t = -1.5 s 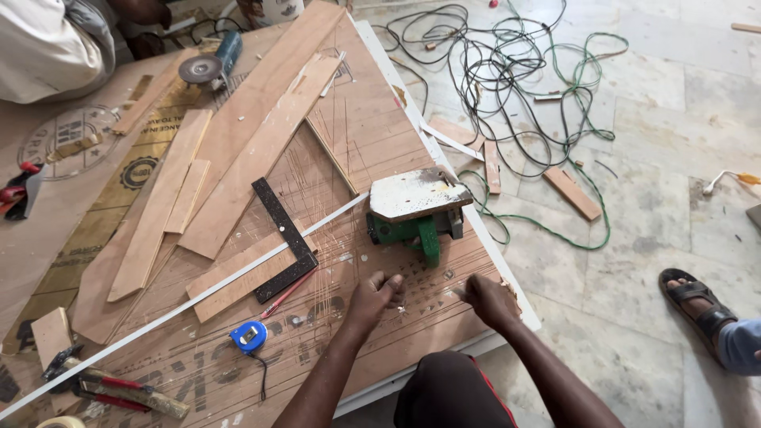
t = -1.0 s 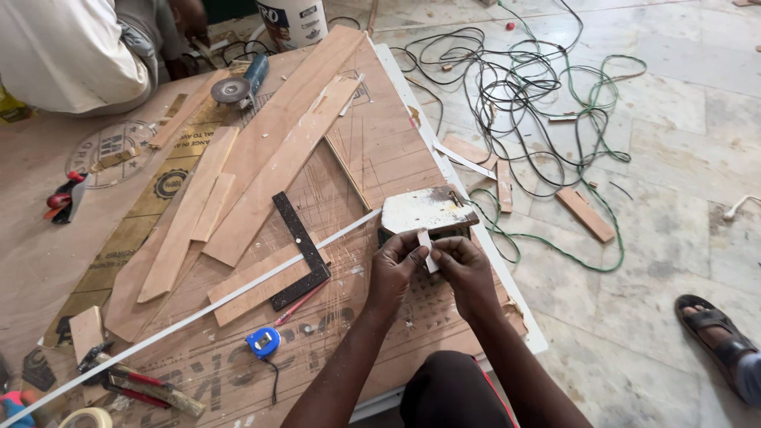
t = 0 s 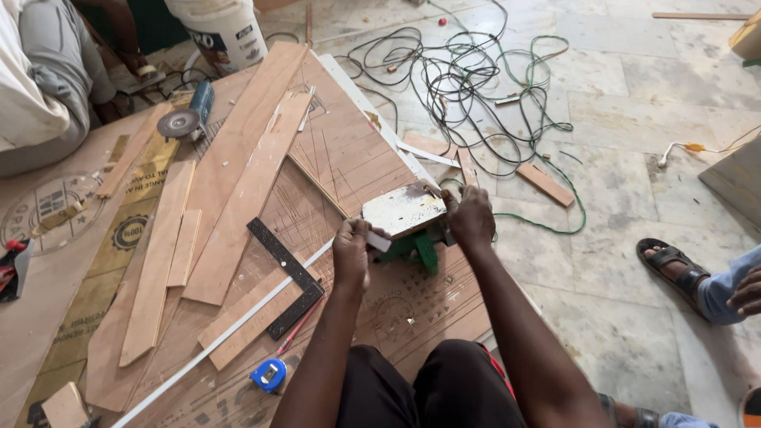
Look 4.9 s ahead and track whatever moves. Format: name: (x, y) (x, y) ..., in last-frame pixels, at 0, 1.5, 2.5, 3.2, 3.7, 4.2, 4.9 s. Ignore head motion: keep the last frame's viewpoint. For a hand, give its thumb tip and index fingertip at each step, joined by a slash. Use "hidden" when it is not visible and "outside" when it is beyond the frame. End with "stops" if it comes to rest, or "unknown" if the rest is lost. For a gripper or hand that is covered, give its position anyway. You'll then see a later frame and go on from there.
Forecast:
green circular saw with white-topped wooden base: (408, 226) (424, 269) (395, 280) (388, 287) (379, 288) (417, 280) (426, 260)
left hand: (362, 222)/(369, 226) (434, 194)/(414, 206) (386, 225)/(363, 213) (360, 236)/(348, 222) (369, 263)/(346, 233) (436, 236)/(413, 202) (457, 202)/(446, 191)
right hand: (444, 196)/(455, 202) (502, 281)/(495, 281) (393, 278)/(394, 263) (397, 280)/(398, 274) (404, 283)/(406, 282) (451, 264)/(444, 265) (461, 243)/(460, 247)

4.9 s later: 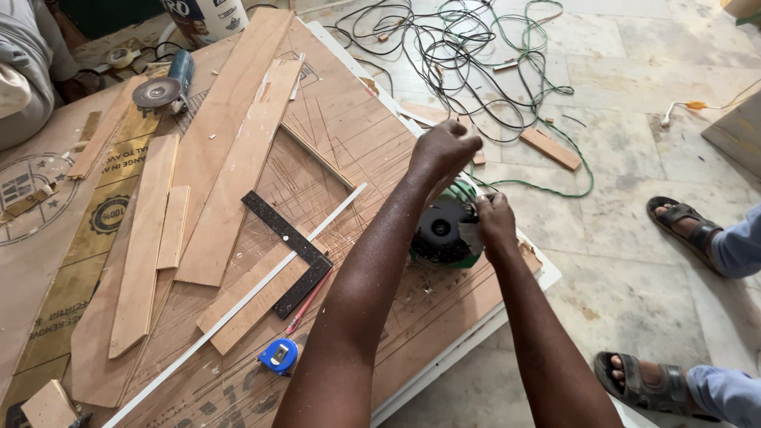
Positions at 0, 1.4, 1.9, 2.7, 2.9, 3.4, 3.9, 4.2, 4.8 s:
small white laminate strip: hidden hidden hidden (403, 205) (413, 196) (421, 198) (418, 199) stops
left hand: (481, 144)/(464, 137) (408, 227)/(410, 202) (409, 227)/(410, 204) (400, 194)/(405, 185) (412, 188)/(415, 182) (416, 199)/(419, 191) (412, 206)/(418, 199) (423, 226)/(414, 201) (418, 219)/(411, 205)
right hand: (481, 195)/(479, 201) (481, 195)/(478, 150) stops

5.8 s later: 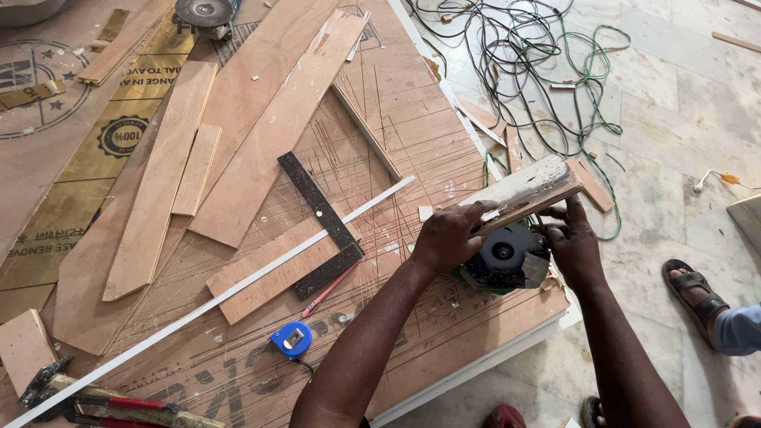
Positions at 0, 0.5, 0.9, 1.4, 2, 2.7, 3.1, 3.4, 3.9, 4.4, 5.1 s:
left hand: (481, 236)/(496, 201) (482, 236)/(497, 209) (488, 236)/(498, 215) (492, 237)/(499, 217) (491, 237)/(499, 216) (480, 238)/(490, 211) stops
right hand: (552, 230)/(567, 183) (552, 231)/(567, 184) (552, 231)/(565, 184) (553, 233)/(565, 184) (554, 234)/(566, 185) (552, 229)/(572, 181) (578, 197)/(571, 180) (587, 192)/(566, 184) stops

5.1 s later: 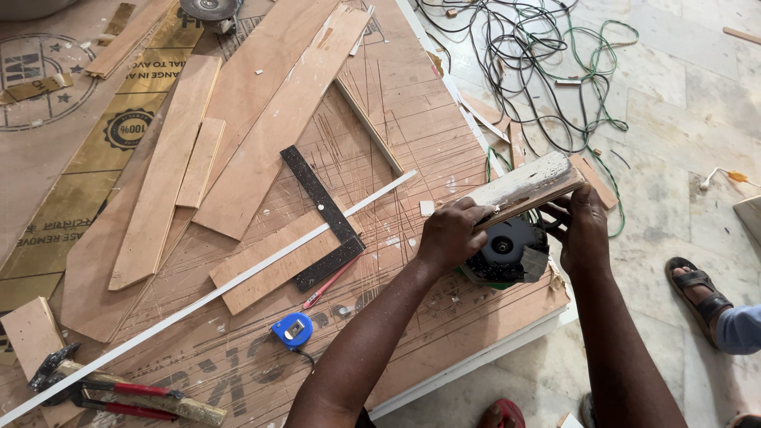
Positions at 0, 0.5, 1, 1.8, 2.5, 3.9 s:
left hand: (483, 233)/(488, 210) (500, 235)/(485, 213) (523, 218)/(498, 217) (522, 217)/(500, 216) (505, 223)/(487, 196) (504, 225)/(488, 190)
right hand: (586, 185)/(564, 181) (587, 184)/(565, 181) (583, 185)/(563, 183) (558, 223)/(545, 215) (553, 224)/(544, 226) (555, 225)/(538, 237)

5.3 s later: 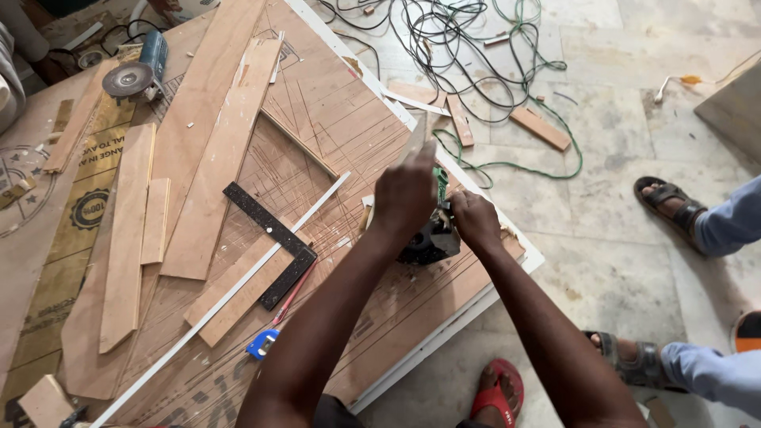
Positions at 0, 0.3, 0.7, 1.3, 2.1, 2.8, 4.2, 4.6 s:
green circular saw with white-topped wooden base: (428, 208) (415, 213) (390, 226) (383, 227) (374, 237) (383, 226) (407, 232) (447, 191)
left hand: (425, 171)/(428, 144) (407, 217)/(400, 170) (370, 182)/(334, 137) (349, 184)/(329, 147) (348, 172)/(335, 157) (351, 183)/(335, 159) (394, 228)/(380, 227) (422, 243)/(402, 219)
right hand: (458, 192)/(453, 208) (442, 206)/(443, 231) (409, 207)/(420, 234) (418, 215)/(421, 236) (375, 185)/(386, 144) (392, 188)/(414, 188) (442, 238)/(433, 247) (473, 181)/(462, 183)

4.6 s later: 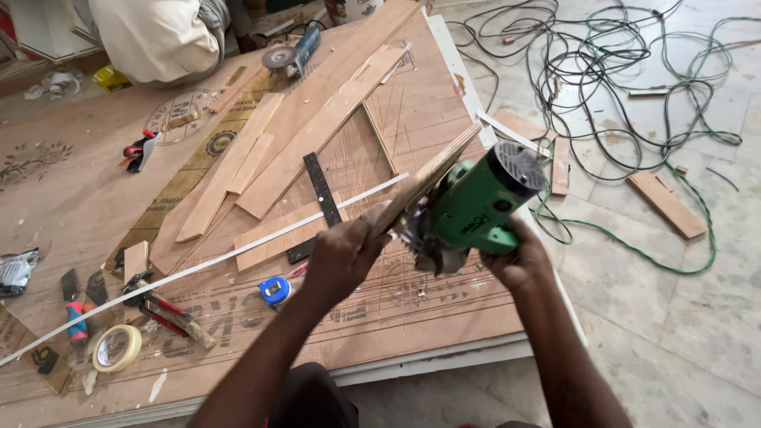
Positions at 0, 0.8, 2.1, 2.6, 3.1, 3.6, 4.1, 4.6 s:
green circular saw with white-topped wooden base: (461, 208) (453, 229) (459, 199) (457, 195) (458, 264) (481, 250) (475, 223) (457, 232)
left hand: (388, 235)/(381, 206) (391, 216)/(382, 198) (437, 144)/(431, 137) (414, 147)/(401, 154) (419, 164)/(414, 174) (405, 258)/(422, 233) (430, 206)/(419, 207) (399, 234)/(398, 241)
right hand: (511, 216)/(502, 216) (528, 240)/(516, 231) (480, 251)/(494, 235) (472, 254)/(483, 241) (520, 280)/(508, 274) (539, 281)/(521, 276) (508, 262)/(486, 261) (483, 283)/(459, 291)

